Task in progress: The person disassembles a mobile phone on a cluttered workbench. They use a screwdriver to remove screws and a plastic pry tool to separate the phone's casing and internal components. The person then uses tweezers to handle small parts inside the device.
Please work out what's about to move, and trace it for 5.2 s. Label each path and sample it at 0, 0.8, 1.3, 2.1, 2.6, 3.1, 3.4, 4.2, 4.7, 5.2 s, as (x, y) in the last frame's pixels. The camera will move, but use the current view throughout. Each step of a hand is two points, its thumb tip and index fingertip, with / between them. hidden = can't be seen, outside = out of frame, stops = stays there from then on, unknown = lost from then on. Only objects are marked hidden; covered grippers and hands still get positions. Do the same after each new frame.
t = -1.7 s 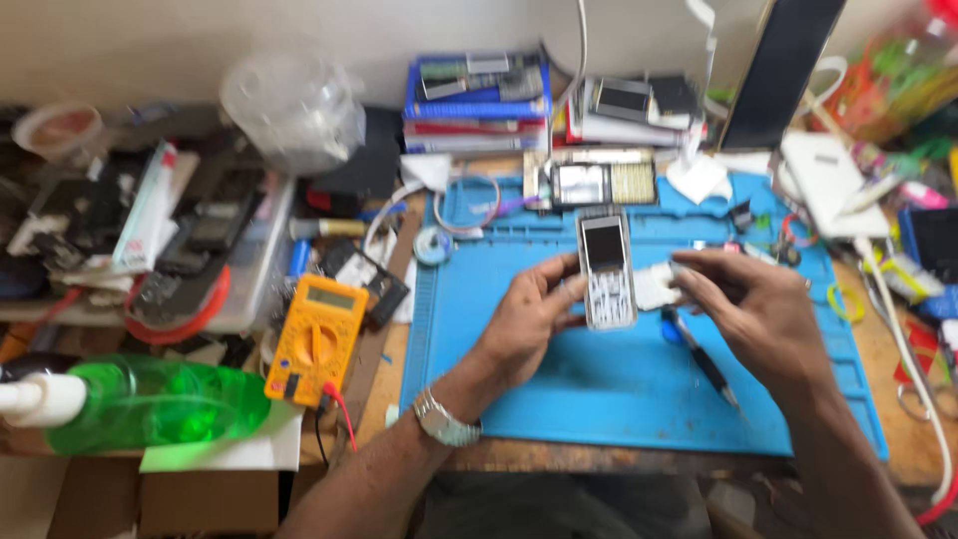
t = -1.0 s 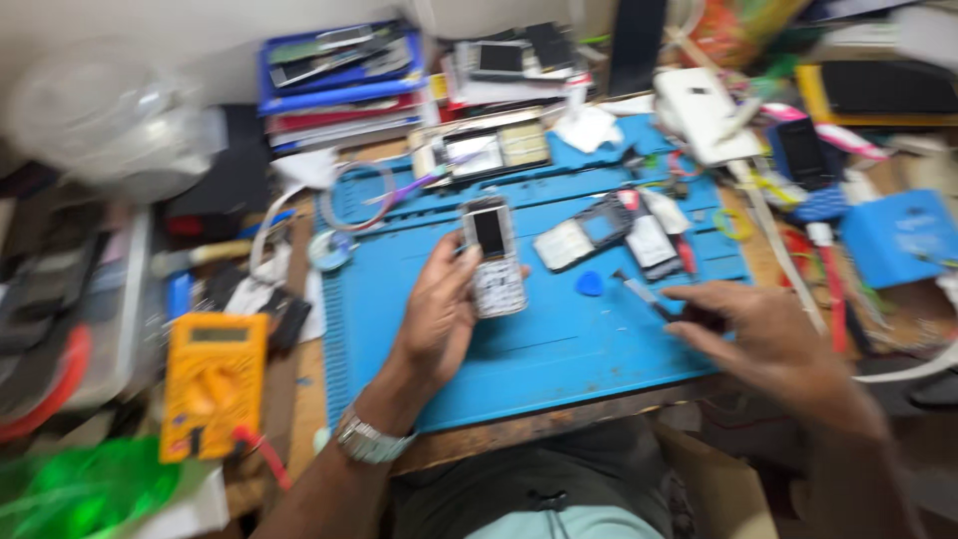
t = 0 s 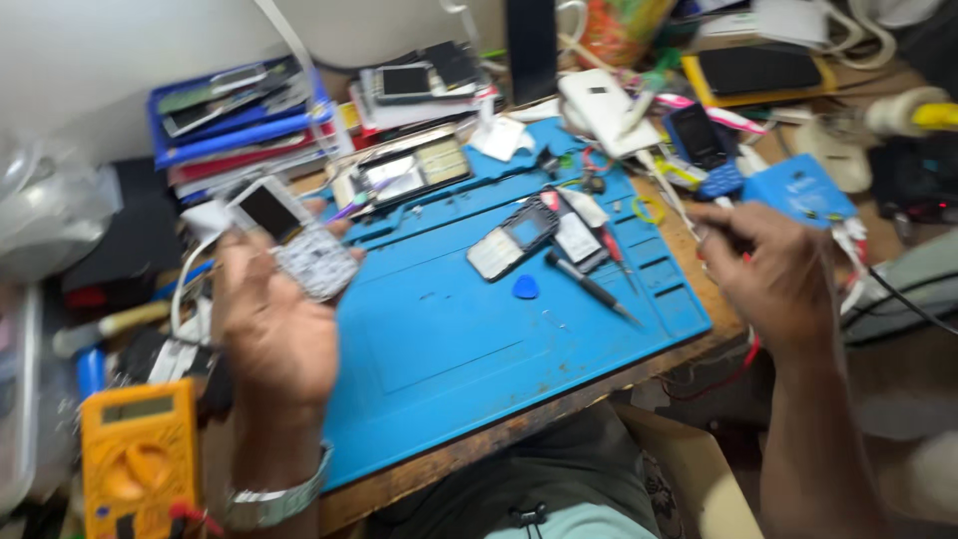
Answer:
opened silver phone body: (292, 237) (315, 245) (335, 244) (376, 254) (370, 263) (360, 258) (360, 261) outside outside (195, 252)
phone front cover with white keypad: (512, 240) (502, 231) (473, 223) stops
black and silver screwdriver: (590, 286) (590, 286) (590, 286) (590, 286) (590, 286) (647, 281) (648, 236) (646, 224) stops
dark phone back cover with battery: (575, 234) (575, 234) (575, 234) (575, 234) (575, 234) (575, 234) (575, 234) (566, 265) (573, 234) (573, 234)
left hand: (265, 241)/(276, 215) (295, 243)/(288, 201) (313, 242)/(303, 204) (353, 256)/(345, 212) (348, 269)/(330, 219) (338, 263)/(319, 213) (336, 263)/(318, 213) outside outside (177, 279)/(127, 256)
right hand: (699, 233)/(696, 212) (555, 232)/(487, 188) (524, 217)/(495, 171) (675, 187)/(677, 180) (742, 195)/(742, 186) (642, 297)/(641, 271) (656, 264)/(669, 235) (578, 311)/(598, 248) (620, 203)/(632, 164) (817, 85)/(821, 66)

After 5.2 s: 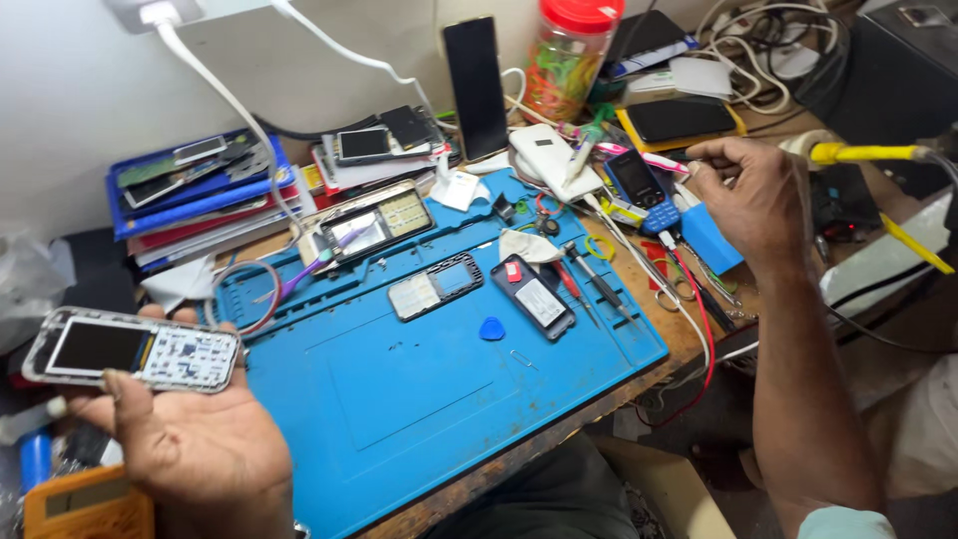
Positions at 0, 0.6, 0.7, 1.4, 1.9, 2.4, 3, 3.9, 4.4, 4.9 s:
opened silver phone body: (135, 352) (166, 368) (170, 365) (159, 336) (157, 336) (161, 335) (203, 320) (341, 345) stops
metal tweezers: hidden hidden hidden hidden hidden hidden (648, 165) (442, 330) (431, 357) (431, 369)
left hand: (114, 382)/(59, 362) (100, 360)/(34, 328) (99, 356)/(30, 323) (132, 364)/(84, 335) (141, 358)/(86, 337) (150, 354)/(90, 330) (205, 341)/(142, 303) (342, 352)/(328, 309) (373, 375)/(319, 303) (375, 373)/(322, 307)
right hand: (696, 163)/(696, 148) (711, 320)/(718, 297) (711, 318)/(715, 295) (674, 256)/(667, 237) (624, 219)/(634, 216) (622, 184)/(624, 193) (642, 159)/(646, 164) (399, 345)/(391, 332) (396, 361)/(386, 350) (393, 370)/(383, 358)

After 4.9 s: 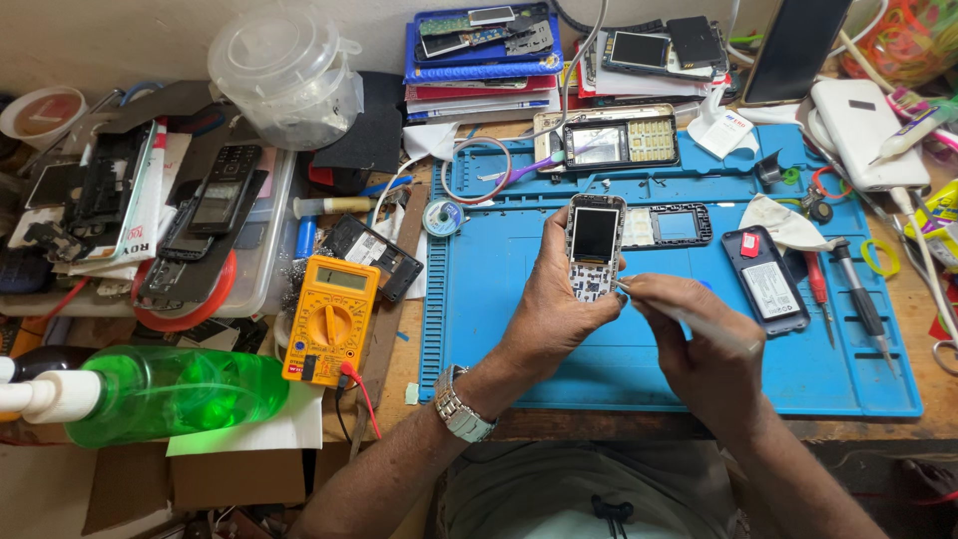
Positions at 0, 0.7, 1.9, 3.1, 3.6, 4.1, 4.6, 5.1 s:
opened silver phone body: (594, 252) (596, 253) (607, 262) (600, 261) (611, 277) (607, 271) (613, 284) (627, 301)
metal tweezers: (689, 319) (714, 289) (708, 278) (810, 284) (739, 273) (767, 308) (733, 237) (748, 221)
left hand: (623, 295)/(594, 210) (620, 307)/(603, 215) (624, 315)/(609, 226) (615, 308)/(606, 235) (602, 270)/(618, 232) (564, 243)/(615, 228) (572, 250)/(631, 244) (658, 339)/(636, 268)
right hand: (644, 301)/(641, 285) (654, 291)/(648, 279) (660, 259)/(666, 241) (717, 260)/(716, 251) (677, 278)/(668, 270) (692, 302)/(689, 283) (662, 246)/(668, 232) (697, 236)/(692, 230)

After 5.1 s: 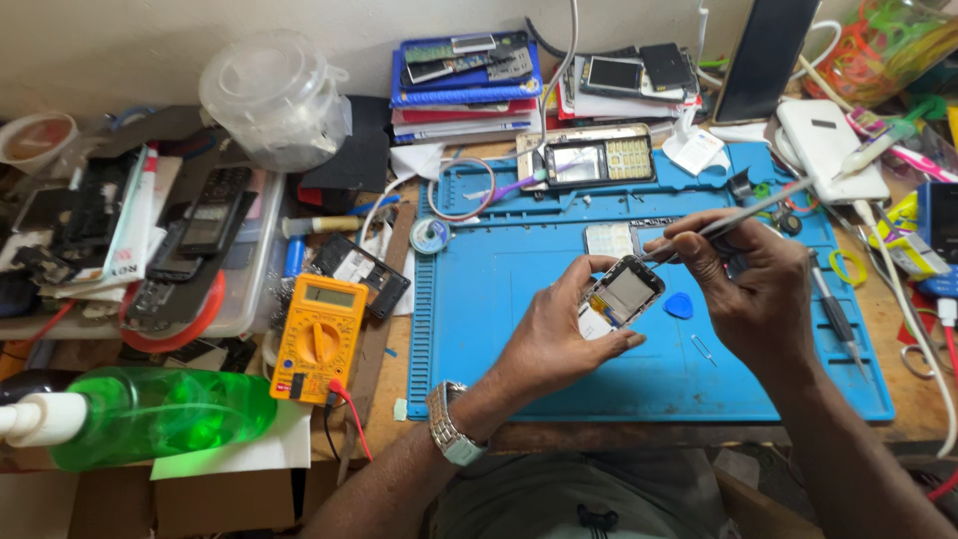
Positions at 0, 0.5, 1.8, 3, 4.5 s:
opened silver phone body: (614, 301) (599, 314) (595, 308) (597, 307) (604, 303)
metal tweezers: (729, 222) (692, 237) (635, 223) (703, 337) (651, 301)
left hand: (645, 338)/(622, 268) (601, 342)/(611, 275) (602, 338)/(594, 286) (603, 338)/(593, 286) (601, 331)/(604, 265)
right hand: (680, 236)/(676, 230) (654, 251)/(652, 251) (613, 242)/(623, 259) (654, 333)/(653, 317) (619, 353)/(615, 327)

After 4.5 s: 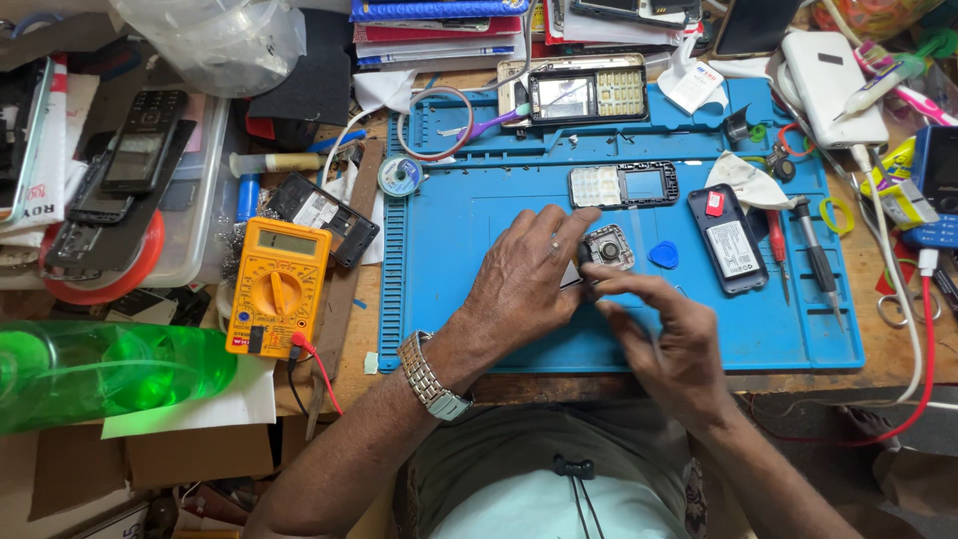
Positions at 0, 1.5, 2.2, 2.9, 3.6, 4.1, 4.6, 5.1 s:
metal tweezers: (641, 258) (684, 311) (724, 283) (744, 296) (702, 277) (687, 306) (664, 324) (657, 325)
left hand: (585, 287)/(593, 217) (590, 296)/(582, 249) (597, 291)/(596, 237) (601, 292)/(594, 239) (592, 297)/(593, 248) (592, 297)/(590, 253) (591, 298)/(583, 268) (589, 296)/(584, 264)
right hand: (603, 311)/(601, 284) (670, 314)/(664, 285) (707, 278)/(702, 263) (723, 292)/(719, 277) (659, 278)/(675, 265) (653, 299)/(654, 280) (643, 316)/(643, 296) (634, 323)/(634, 296)

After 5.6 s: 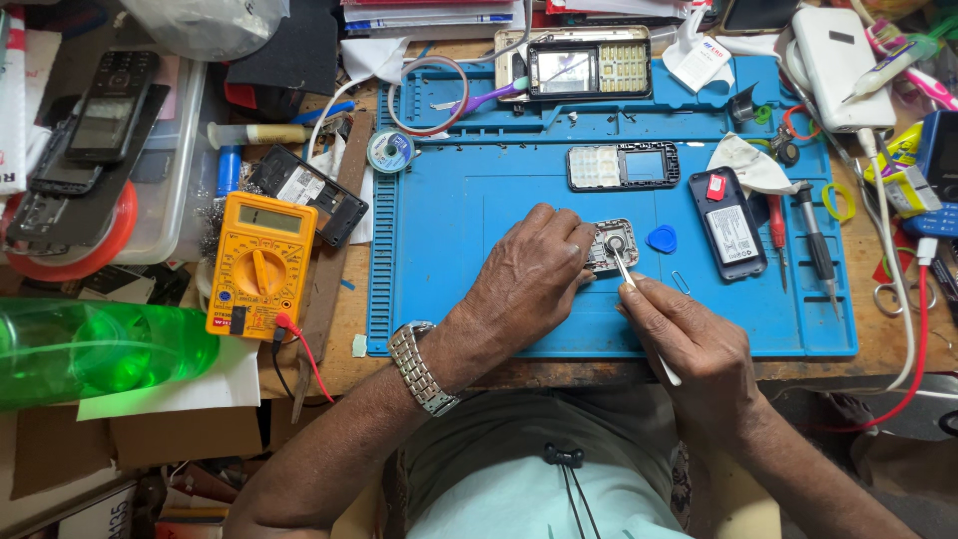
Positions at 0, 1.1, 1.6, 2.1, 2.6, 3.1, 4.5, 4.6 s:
metal tweezers: (647, 316) (694, 301) (706, 260) (658, 223) (640, 230) (645, 223) (748, 219) (731, 251)
small round phone speaker: (614, 244) (614, 244) (614, 244) (614, 245) (614, 245) (614, 246) (607, 210) (607, 210)
left hand: (584, 281)/(585, 246) (587, 282)/(585, 243) (588, 284)/(596, 232) (588, 280)/(594, 225) (587, 281)/(585, 234) (587, 282)/(582, 237) (577, 302)/(571, 223) (574, 306)/(562, 237)
right hand: (632, 317)/(625, 286) (659, 290)/(659, 266) (673, 264)/(672, 227) (618, 256)/(629, 235) (628, 254)/(614, 232) (637, 243)/(617, 221) (762, 228)/(719, 184) (756, 251)/(710, 219)

